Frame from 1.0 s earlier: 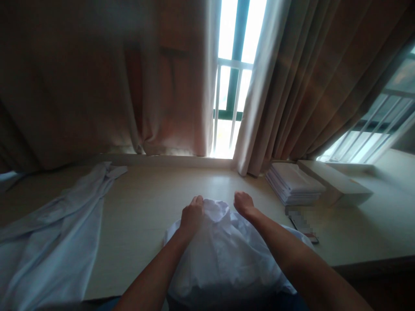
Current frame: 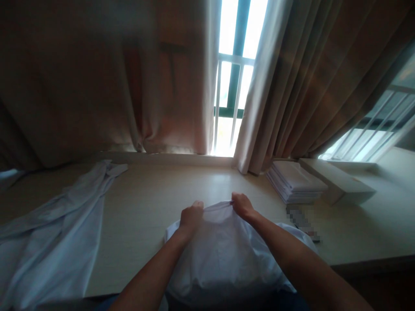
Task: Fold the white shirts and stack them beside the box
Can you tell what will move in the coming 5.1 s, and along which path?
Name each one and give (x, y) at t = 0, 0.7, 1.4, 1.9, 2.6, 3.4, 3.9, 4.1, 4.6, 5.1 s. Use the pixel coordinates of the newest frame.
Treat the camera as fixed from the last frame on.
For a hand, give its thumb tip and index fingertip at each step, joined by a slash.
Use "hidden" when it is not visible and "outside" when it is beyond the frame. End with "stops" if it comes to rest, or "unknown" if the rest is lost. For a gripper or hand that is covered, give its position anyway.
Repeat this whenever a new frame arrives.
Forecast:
white collared shirt: (222, 257) (222, 252) (220, 257) (220, 259) (219, 243) stops
left hand: (203, 210)/(204, 211) (201, 201)/(198, 198) (199, 233)/(200, 219) (189, 256)/(188, 235) (193, 227)/(193, 211) unknown
right hand: (232, 203)/(232, 202) (232, 195)/(234, 192) unknown

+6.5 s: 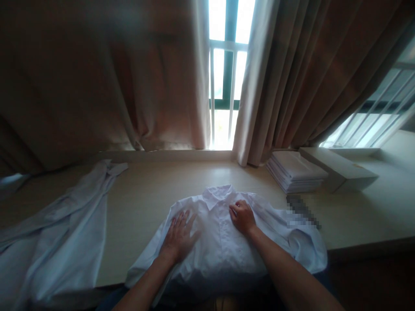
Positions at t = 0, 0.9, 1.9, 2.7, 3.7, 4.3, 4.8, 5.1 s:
left hand: (197, 232)/(196, 215) (196, 230)/(193, 216) (212, 197)/(211, 199) (205, 198)/(206, 194) (205, 194)/(204, 192) (203, 192)/(202, 183) (203, 190)/(204, 189) (208, 193)/(207, 195)
right hand: (232, 210)/(231, 208) (231, 211)/(231, 211) (230, 211)/(230, 211) (238, 195)/(237, 191) (236, 193)/(233, 193) (235, 194)/(236, 195) (236, 197)/(234, 193) (234, 191)/(231, 189)

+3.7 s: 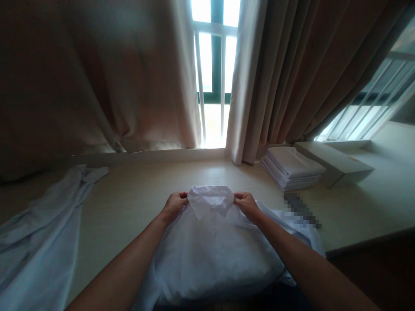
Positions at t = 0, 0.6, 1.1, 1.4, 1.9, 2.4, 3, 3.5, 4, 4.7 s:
white collared shirt: (214, 247) (213, 246) (214, 247) (214, 248) (213, 250) (214, 254) (215, 255) (212, 272) (213, 279) (217, 282)
left hand: (195, 199)/(195, 197) (193, 198)/(192, 186) (192, 196)/(195, 194) (198, 199)/(198, 200) (192, 192)/(192, 192) (208, 200)/(211, 182) (208, 187)/(206, 187) (203, 218)/(202, 218) (209, 230)/(210, 229) (219, 244)/(208, 220)
right hand: (230, 198)/(227, 197) (229, 198)/(231, 199) (230, 201)/(228, 197) (227, 196)/(224, 193) (227, 195)/(226, 198) (220, 191)/(220, 192) (222, 195)/(222, 195) (218, 223)/(218, 230) (220, 233)/(216, 227) (215, 225)/(214, 222)

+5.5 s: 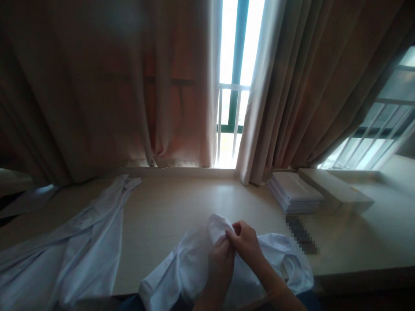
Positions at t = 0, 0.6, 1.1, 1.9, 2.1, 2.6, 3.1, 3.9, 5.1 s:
white collared shirt: (230, 268) (227, 269) (226, 269) (231, 271) (230, 266) (226, 255) (224, 246) (222, 261) (222, 239)
left hand: (234, 245)/(239, 239) (206, 224)/(206, 223) (210, 219)/(213, 215) (209, 218)/(213, 219) (207, 212)/(212, 210) (209, 205)/(212, 203) (213, 206)/(211, 200) (172, 246)/(162, 241) (159, 195)/(156, 196)
right hand: (231, 229)/(233, 229) (241, 229)/(239, 223) (244, 218)/(239, 217) (255, 222)/(252, 220) (252, 220)/(248, 217) (238, 206)/(237, 206) (237, 210)/(235, 205) (248, 225)/(249, 217) (282, 187)/(281, 187)

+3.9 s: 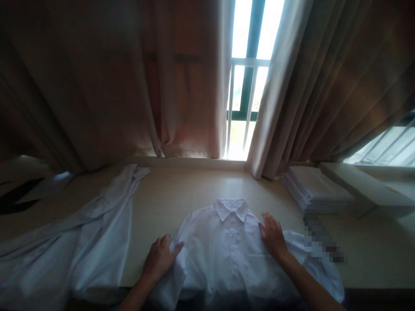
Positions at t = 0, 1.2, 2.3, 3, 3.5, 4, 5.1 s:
white collared shirt: (232, 261) (232, 239) (230, 248) (235, 251) (234, 253) (235, 255) (238, 249)
left hand: (179, 241)/(170, 234) (165, 188)/(162, 188) (203, 296)/(200, 276) (168, 286)/(160, 286) (144, 267)/(145, 275) (204, 188)/(204, 196) (208, 230)/(204, 226)
right hand: (261, 224)/(262, 214) (303, 184)/(301, 184) (231, 254)/(233, 234) (231, 259)/(237, 240) (231, 260)/(236, 240) (237, 241)/(237, 232) (268, 190)/(268, 194)

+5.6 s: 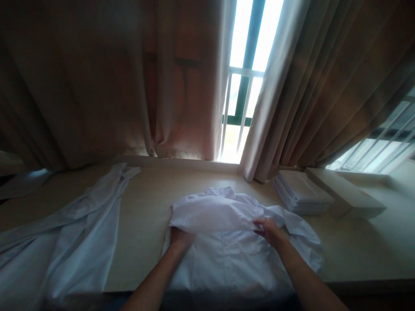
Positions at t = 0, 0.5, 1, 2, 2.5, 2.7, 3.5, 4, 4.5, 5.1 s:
white collared shirt: (226, 246) (220, 248) (227, 249) (212, 243) (212, 241) (215, 243) (210, 243) (214, 241) (222, 244) (219, 245)
left hand: (198, 223)/(194, 215) (190, 234)/(187, 236) (197, 231)/(194, 232) (196, 228)/(196, 215) (194, 225)/(193, 214) (195, 227)/(191, 219) (169, 231)/(172, 229) (174, 229)/(176, 222) (184, 229)/(181, 221) (184, 232)/(184, 228)
right hand: (255, 219)/(255, 216) (256, 218)/(257, 222) (253, 214)/(256, 208) (192, 193)/(193, 192) (184, 216)/(183, 206) (190, 217)/(188, 207) unknown

